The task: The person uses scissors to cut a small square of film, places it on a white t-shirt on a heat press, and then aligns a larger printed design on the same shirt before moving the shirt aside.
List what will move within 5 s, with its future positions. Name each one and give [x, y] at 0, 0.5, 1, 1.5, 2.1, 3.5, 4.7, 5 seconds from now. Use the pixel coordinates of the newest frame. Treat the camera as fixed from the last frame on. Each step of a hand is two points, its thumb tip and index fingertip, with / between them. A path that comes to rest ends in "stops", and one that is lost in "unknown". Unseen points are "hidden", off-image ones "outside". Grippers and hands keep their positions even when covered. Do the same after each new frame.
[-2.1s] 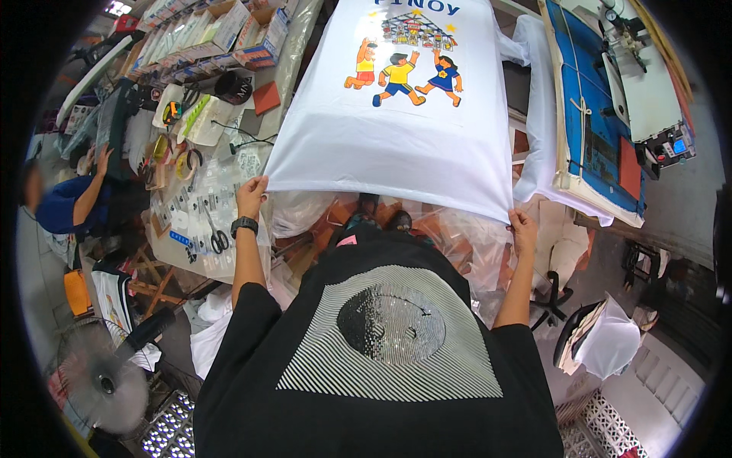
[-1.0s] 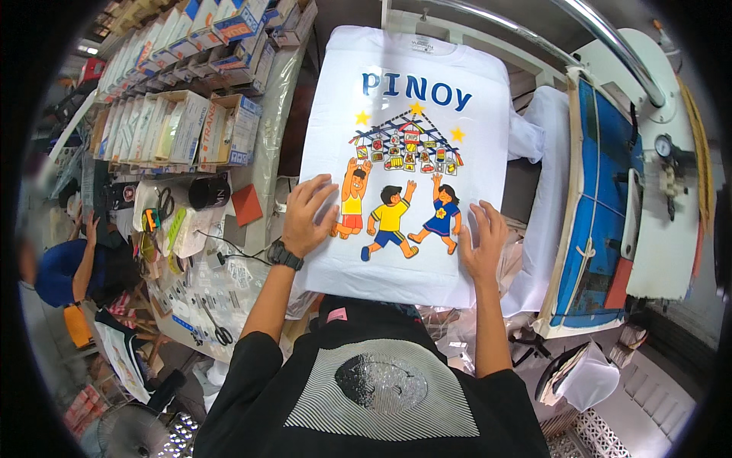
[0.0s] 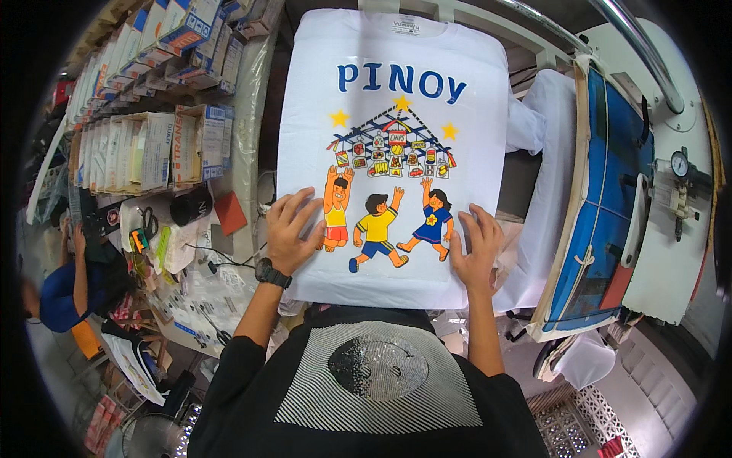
blue heat press head with control box: [627, 206] [627, 206] [627, 206] [627, 206] [627, 206] [634, 211] [599, 177] [566, 180]
left hand: [319, 225]/[319, 202] [319, 226]/[318, 202] [317, 225]/[315, 199] [319, 216]/[315, 192] [324, 212]/[319, 188] [332, 311]/[330, 310] [312, 307]/[312, 302] [316, 301]/[320, 294]
right hand: [456, 235]/[463, 216] [457, 236]/[465, 215] [459, 233]/[468, 213] [458, 225]/[464, 209] [459, 221]/[467, 204] [622, 298]/[633, 295] [596, 300]/[604, 284] [568, 304]/[582, 299]

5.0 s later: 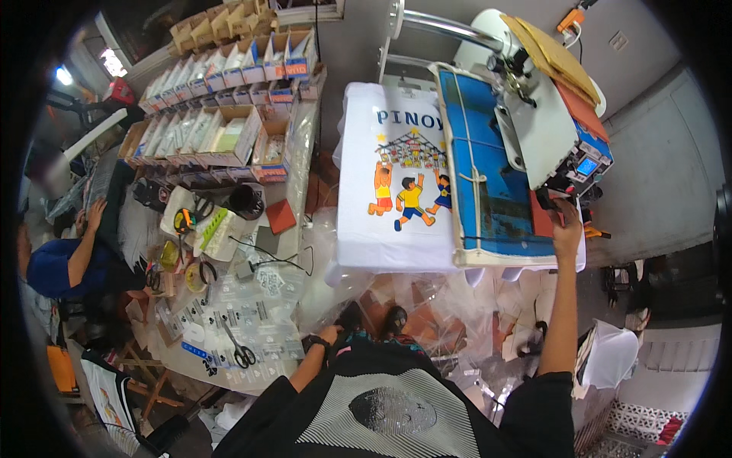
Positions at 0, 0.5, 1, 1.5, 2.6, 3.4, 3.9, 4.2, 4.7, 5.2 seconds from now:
blue heat press head with control box: [517, 155] [471, 153] [452, 162] [459, 168] stops
white t-shirt with green text: [538, 271] [538, 271] [538, 271] [538, 271] [610, 214] [584, 353] outside outside outside outside
left hand: [340, 333]/[344, 329] [344, 334]/[342, 327] [364, 329]/[365, 327] [390, 340]/[390, 339] [556, 232]/[547, 235] [626, 419]/[619, 419] outside outside [564, 432]/[563, 429] [543, 416]/[542, 415]
right hand: [552, 211]/[557, 201] [498, 206]/[562, 174] [460, 191]/[497, 156] [442, 339]/[441, 334] [617, 235]/[611, 225] [545, 262]/[533, 258] outside outside outside [491, 454]/[485, 454]

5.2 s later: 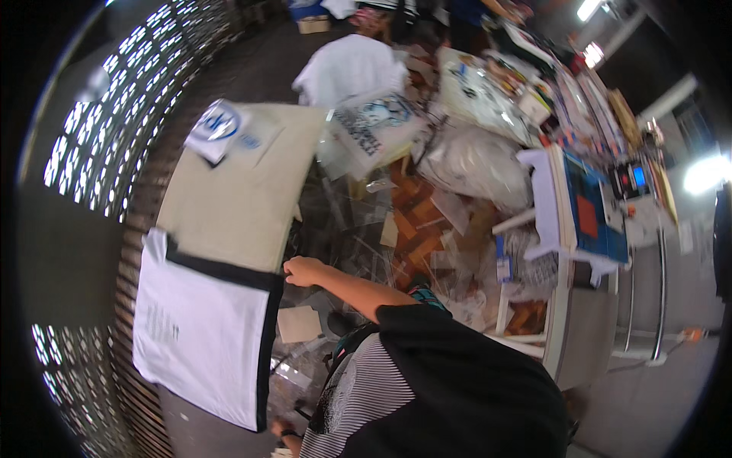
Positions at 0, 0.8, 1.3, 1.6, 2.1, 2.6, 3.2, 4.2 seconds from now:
blue heat press head with control box: [606, 206] [614, 204] [612, 201] [614, 197] [605, 232] [593, 227] [604, 205] [616, 223]
left hand: [271, 398]/[271, 399] [424, 213]/[423, 218] [439, 193]/[435, 196] [469, 216]/[462, 218] [394, 249]/[389, 249] [394, 243]/[390, 244] [413, 188]/[410, 192] [371, 234]/[368, 237]
right hand: [290, 278]/[292, 272] [603, 180]/[610, 182] [601, 176]/[598, 190] [603, 174]/[601, 186] [607, 178]/[607, 183] [609, 175]/[609, 178] [605, 178]/[612, 197] [613, 200]/[614, 208]

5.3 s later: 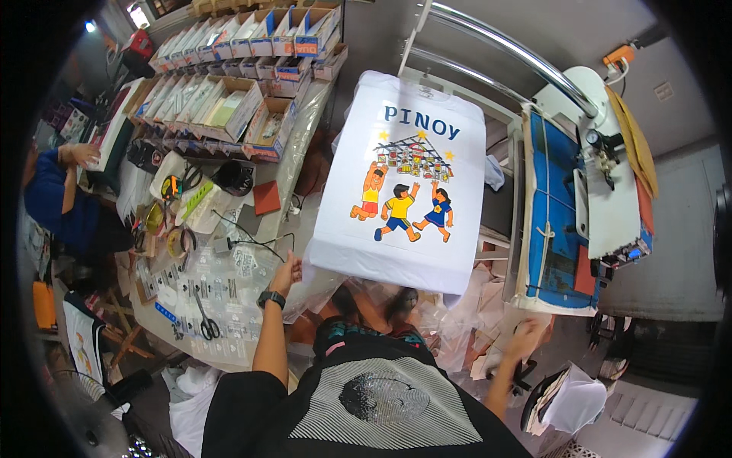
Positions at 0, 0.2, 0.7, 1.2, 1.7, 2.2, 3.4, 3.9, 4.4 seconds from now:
white PINOY print t-shirt: [406, 181] [402, 186] [356, 163] [406, 442] outside outside outside stops
Coffee Time transfer film: [260, 399] [260, 399] [260, 399] [260, 399] [260, 399] [260, 399] [258, 434] outside outside
flat gray packet: hidden hidden hidden hidden hidden hidden [236, 409] [253, 407] [296, 425]
left hand: [292, 251]/[308, 262] [286, 276]/[293, 280] [130, 279]/[150, 243] outside unknown
right hand: [530, 317]/[530, 312] [474, 299]/[468, 292] [572, 218]/[559, 206] [295, 401]/[272, 377] unknown

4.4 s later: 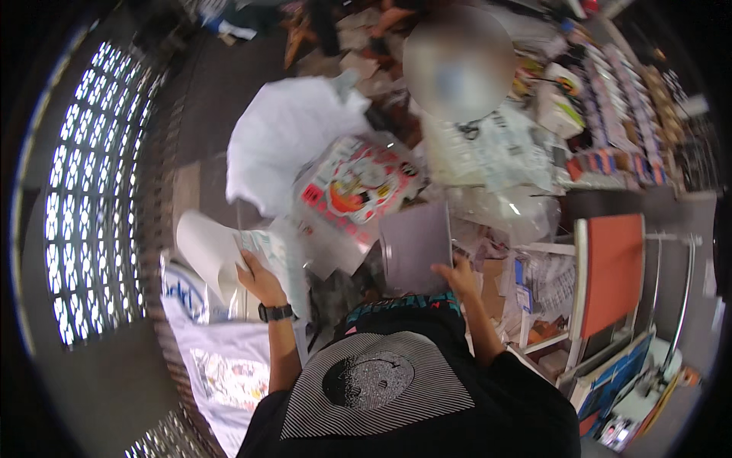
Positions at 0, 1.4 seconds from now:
Coffee Time transfer film: [246, 263] [456, 157]
flat gray packet: [415, 246] [518, 258]
left hand: [250, 248]/[244, 237] [416, 113]/[410, 117]
right hand: [436, 269]/[436, 258] [518, 296]/[520, 296]

